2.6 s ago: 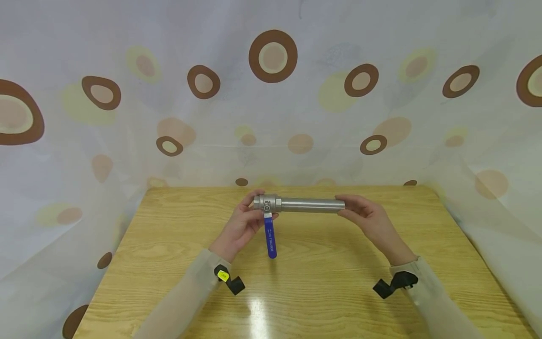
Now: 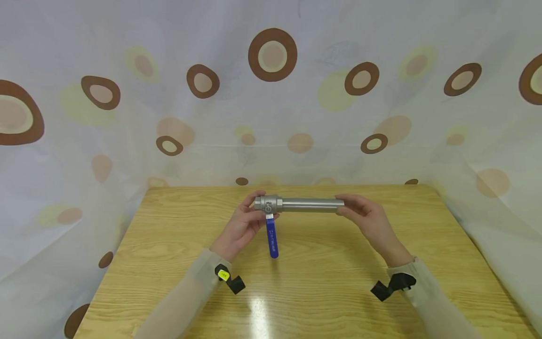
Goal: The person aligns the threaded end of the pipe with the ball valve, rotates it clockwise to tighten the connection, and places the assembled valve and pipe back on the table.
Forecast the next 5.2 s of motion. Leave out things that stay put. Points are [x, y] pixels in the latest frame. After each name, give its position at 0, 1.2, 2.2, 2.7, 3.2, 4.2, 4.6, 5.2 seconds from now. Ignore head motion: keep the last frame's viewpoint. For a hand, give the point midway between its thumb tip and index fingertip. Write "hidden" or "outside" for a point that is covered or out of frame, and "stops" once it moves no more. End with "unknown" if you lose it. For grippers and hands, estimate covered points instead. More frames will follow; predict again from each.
steel ball valve with blue handle: [268, 205] [271, 207] [272, 213] [271, 218] [268, 221] [254, 221] [247, 219] [235, 220]
threaded steel pipe: [313, 205] [315, 206] [314, 211] [312, 216] [306, 220] [291, 221] [284, 218] [272, 220]
left hand: [271, 204] [276, 204] [278, 212] [278, 216] [274, 220] [260, 219] [254, 217] [242, 217]
right hand: [341, 202] [341, 203] [341, 207] [337, 212] [332, 216] [317, 219] [310, 217] [298, 219]

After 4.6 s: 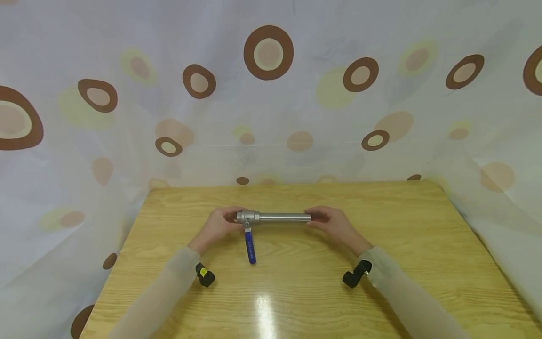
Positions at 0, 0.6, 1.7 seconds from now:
steel ball valve with blue handle: [247, 218] [235, 220] [227, 224]
threaded steel pipe: [285, 218] [273, 219] [263, 224]
left hand: [254, 217] [243, 217] [235, 223]
right hand: [311, 216] [299, 218] [288, 221]

